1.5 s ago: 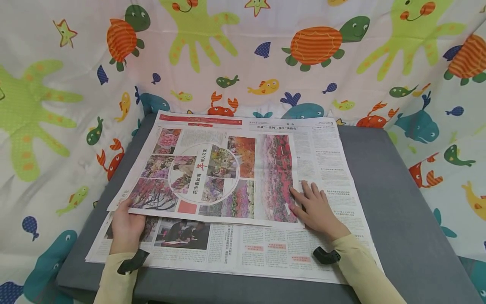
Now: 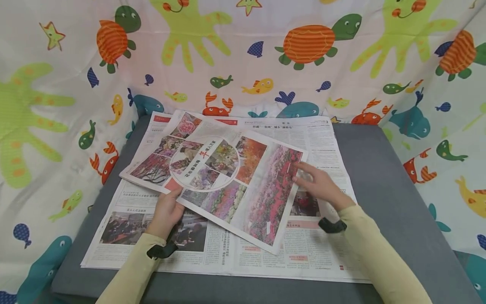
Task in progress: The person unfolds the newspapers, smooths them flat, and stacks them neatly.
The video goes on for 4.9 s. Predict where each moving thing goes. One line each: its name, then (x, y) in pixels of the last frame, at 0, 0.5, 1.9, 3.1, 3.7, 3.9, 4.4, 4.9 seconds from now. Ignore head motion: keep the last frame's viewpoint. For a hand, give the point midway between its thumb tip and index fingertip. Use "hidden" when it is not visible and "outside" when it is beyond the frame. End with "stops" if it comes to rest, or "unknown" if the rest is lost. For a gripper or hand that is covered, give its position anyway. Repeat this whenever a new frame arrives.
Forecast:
newspaper with colorful flower photos: (216, 176) (226, 187) (242, 190) stops
left hand: (180, 183) (187, 186) (206, 148) (191, 153) (189, 174) (187, 180) stops
right hand: (293, 172) (281, 141) (299, 202) (280, 165) (192, 188) (184, 194) (184, 200) (187, 199)

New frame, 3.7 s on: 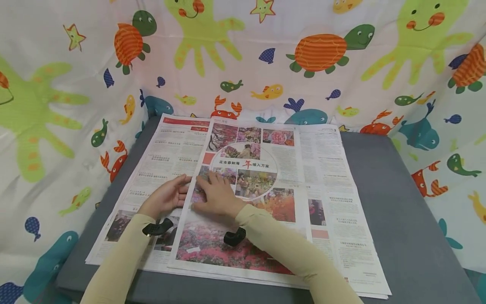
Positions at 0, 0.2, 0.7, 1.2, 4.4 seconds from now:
left hand: (195, 176) (194, 181) (195, 184) (195, 183) (133, 186)
right hand: (199, 189) (190, 196) (190, 201) (192, 200) (367, 218)

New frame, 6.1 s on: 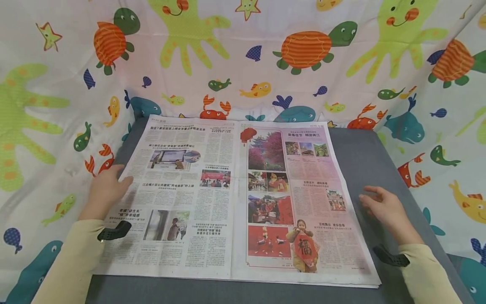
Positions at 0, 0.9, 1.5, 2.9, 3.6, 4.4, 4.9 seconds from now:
left hand: (134, 172) (235, 177) (228, 176) (156, 169) unknown
right hand: (358, 190) (237, 177) (237, 177) (319, 175) (319, 176) unknown

